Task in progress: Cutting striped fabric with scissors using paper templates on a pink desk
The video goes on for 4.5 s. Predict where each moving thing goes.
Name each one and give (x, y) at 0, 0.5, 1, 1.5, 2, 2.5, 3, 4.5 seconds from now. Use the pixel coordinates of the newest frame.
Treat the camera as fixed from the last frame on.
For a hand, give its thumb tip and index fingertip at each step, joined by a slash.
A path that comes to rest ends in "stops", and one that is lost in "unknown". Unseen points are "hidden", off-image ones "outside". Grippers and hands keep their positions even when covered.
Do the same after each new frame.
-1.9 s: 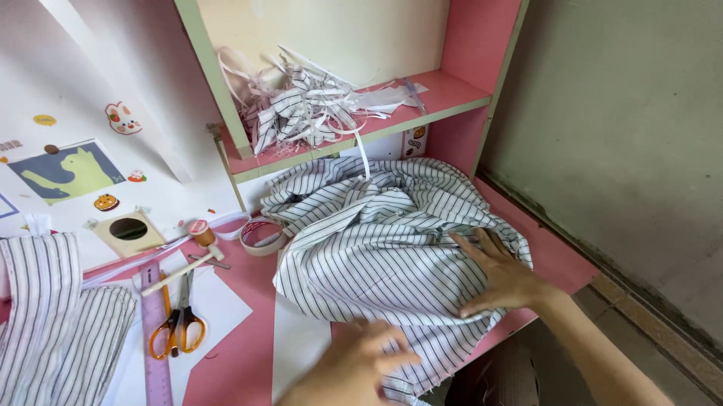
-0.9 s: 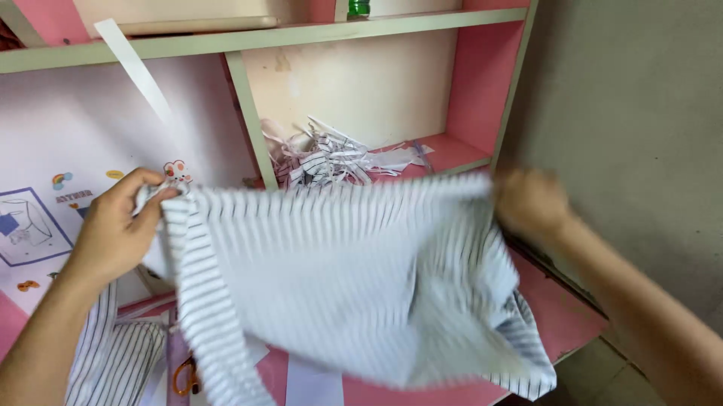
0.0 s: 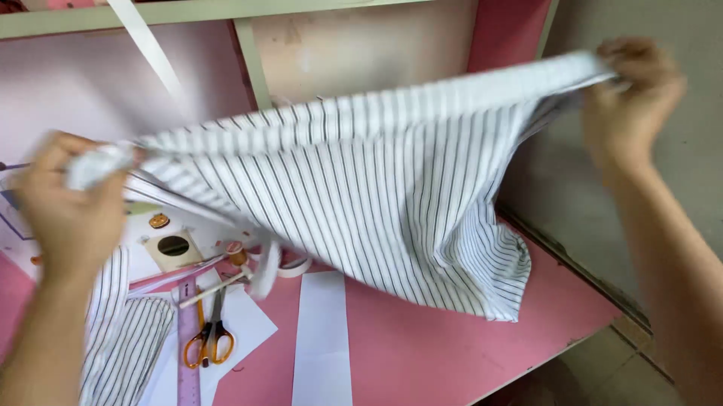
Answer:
large striped fabric: (395, 192) (373, 331) (382, 303) (384, 304) (388, 303) (390, 290) stops
white rectangular paper template: (322, 344) (322, 344) (322, 344) (322, 344) (322, 344) outside (383, 345) (383, 362)
left hand: (129, 170)/(115, 170) outside (341, 359)/(343, 309) (340, 339)/(354, 316) (284, 359)/(304, 330) (216, 359)/(240, 323) (318, 364)/(314, 356) (299, 360)/(300, 351)
right hand: (588, 90)/(593, 88) (502, 372)/(492, 353) (411, 314)/(406, 274) (444, 334)/(428, 304) (438, 392)/(422, 342) outside (468, 302)/(473, 301) (361, 368)/(351, 335)

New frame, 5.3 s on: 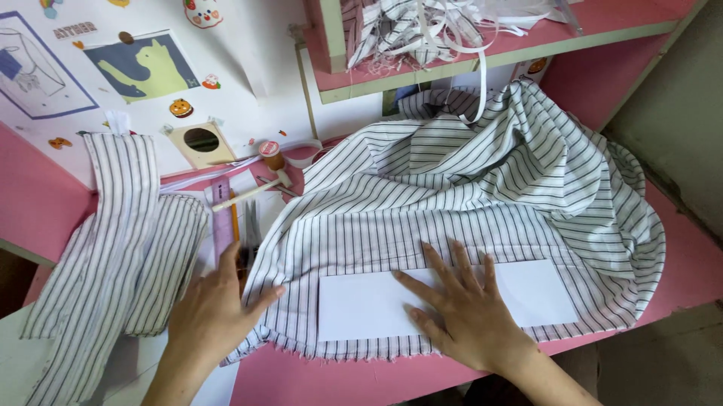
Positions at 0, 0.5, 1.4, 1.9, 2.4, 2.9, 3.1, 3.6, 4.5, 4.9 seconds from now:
white rectangular paper template: (443, 300) (444, 300) (451, 302) (468, 301) (446, 308) (445, 305) (447, 307) (451, 311) (432, 317) (427, 314)
left hand: (281, 284)/(234, 243) (265, 298)/(263, 277) (293, 214)/(278, 204) (399, 352)/(407, 278) (387, 352)/(399, 277) (391, 347)/(408, 288) (456, 337)/(470, 297) (468, 339)/(480, 292) (469, 338)/(476, 296) (402, 223)/(410, 197)
right hand: (410, 314)/(395, 270) (391, 328)/(364, 302) (391, 331)/(363, 304) (424, 335)/(415, 282) (482, 349)/(468, 304) (486, 342)/(470, 312) (486, 343)/(466, 306) (582, 371)/(573, 299) (434, 249)/(420, 219) (457, 226)/(448, 215)

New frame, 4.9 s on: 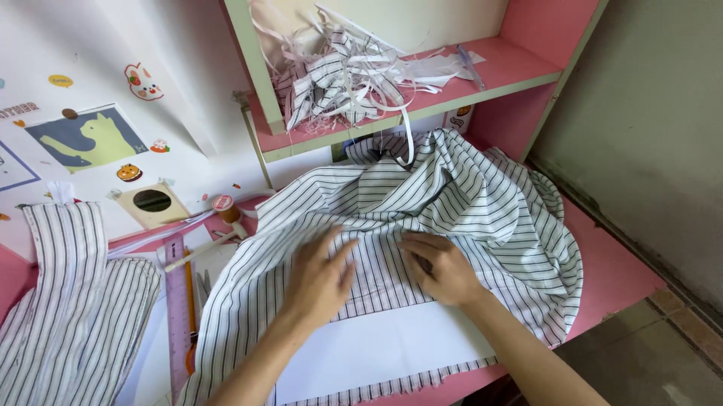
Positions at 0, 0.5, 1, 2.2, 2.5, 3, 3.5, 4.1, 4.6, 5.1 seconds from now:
large striped fabric: (401, 248) (407, 252) (419, 253) (408, 255) (403, 264) (401, 276) (400, 261) (393, 260) (392, 265) (431, 239)
white rectangular paper template: (384, 350) (394, 348) (406, 330) (449, 312) (467, 300) (389, 349) (461, 316) stops
left hand: (351, 263)/(356, 238) (257, 285)/(235, 299) (261, 238)/(276, 235) (232, 305)/(267, 309) (170, 348)/(221, 351) (113, 367)/outside outside outside/(82, 375) (169, 294)/(141, 283) (202, 288)/(187, 286)
right hand: (403, 260)/(395, 251) (402, 394)/(381, 334) (395, 382)/(391, 323) (430, 338)/(407, 307) (428, 326)/(399, 281) outside/(310, 368) (346, 393)/(339, 345) (254, 219)/(246, 209) (307, 296)/(316, 257) (382, 271)/(388, 238)

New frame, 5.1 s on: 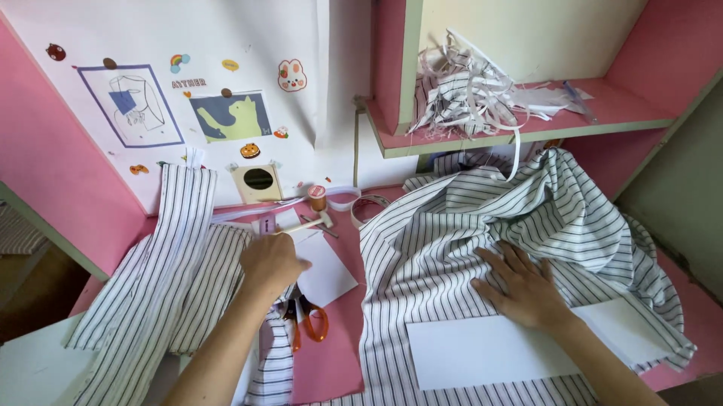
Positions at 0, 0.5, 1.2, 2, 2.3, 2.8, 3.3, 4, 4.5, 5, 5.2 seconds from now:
large striped fabric: (520, 259) (516, 279) (516, 279) (516, 279) (518, 289) (514, 301) (514, 311) stops
orange-handled scissors: (303, 311) (303, 311) (368, 339) outside outside outside outside stops
left hand: (301, 263)/(287, 259) (305, 259)/(294, 257) (388, 271)/(377, 278) outside/(359, 404) outside outside outside outside outside stops
right hand: (472, 280)/(475, 251) (475, 306)/(472, 282) (374, 340)/(388, 277) outside outside outside outside outside outside outside outside

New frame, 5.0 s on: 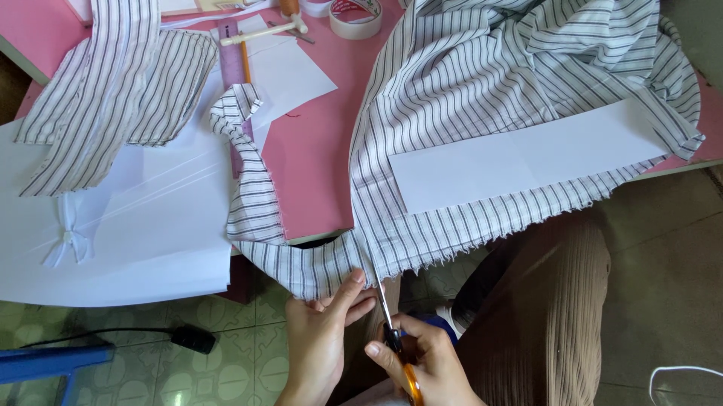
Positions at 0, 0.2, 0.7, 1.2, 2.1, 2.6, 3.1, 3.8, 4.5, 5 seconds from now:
large striped fabric: (508, 101) (509, 102) (506, 93) (505, 93) (506, 92) (507, 92) (512, 88) (528, 78) (531, 85) (525, 86)
orange-handled scissors: (392, 335) (391, 335) (395, 331) (389, 317) (388, 320) (387, 321) (393, 320) (402, 318) (396, 310) (391, 305)
left hand: (358, 275)/(360, 278) (357, 274)/(359, 279) (361, 273)/(359, 277) (358, 274)/(350, 285) (356, 279)/(336, 294) (356, 280)/(334, 296) (350, 234)/(338, 244) (366, 225)/(367, 234) (368, 235)/(372, 248) (366, 230)/(370, 243)
right hand: (367, 347)/(372, 344) (368, 348)/(375, 345) (373, 341)/(372, 343) (366, 330)/(366, 329) (365, 331)/(369, 334) (361, 332)/(364, 333) (374, 333)/(382, 343) (389, 340)/(385, 331) (380, 325)/(376, 318) (370, 318)/(371, 310)

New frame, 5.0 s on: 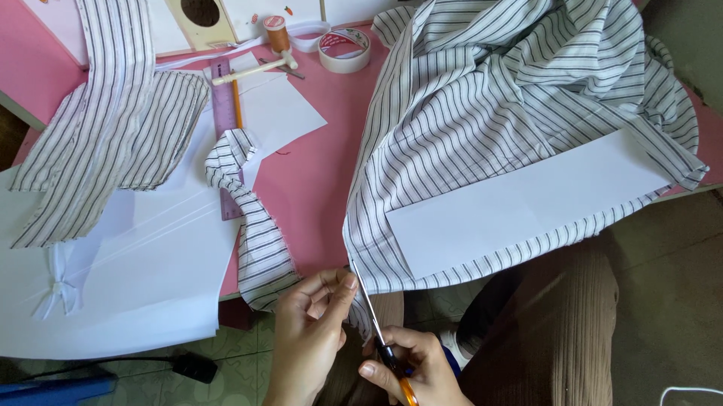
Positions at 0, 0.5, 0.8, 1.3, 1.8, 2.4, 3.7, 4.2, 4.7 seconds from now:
orange-handled scissors: (384, 352) (386, 352) (388, 354) (386, 354) (385, 357) (385, 351) (388, 330) stops
left hand: (354, 277)/(359, 289) (356, 281)/(359, 284) (356, 280)/(362, 289) (358, 280)/(363, 288) (355, 284)/(358, 290) (361, 292)/(366, 297) (346, 223)/(351, 226) stops
right hand: (361, 368)/(363, 357) (362, 368)/(367, 361) (364, 372)/(366, 360) (363, 373)/(368, 362) (360, 375)/(369, 366) (362, 366)/(360, 362) (365, 346)/(366, 338) (365, 347)/(369, 342) (363, 350)/(372, 348)

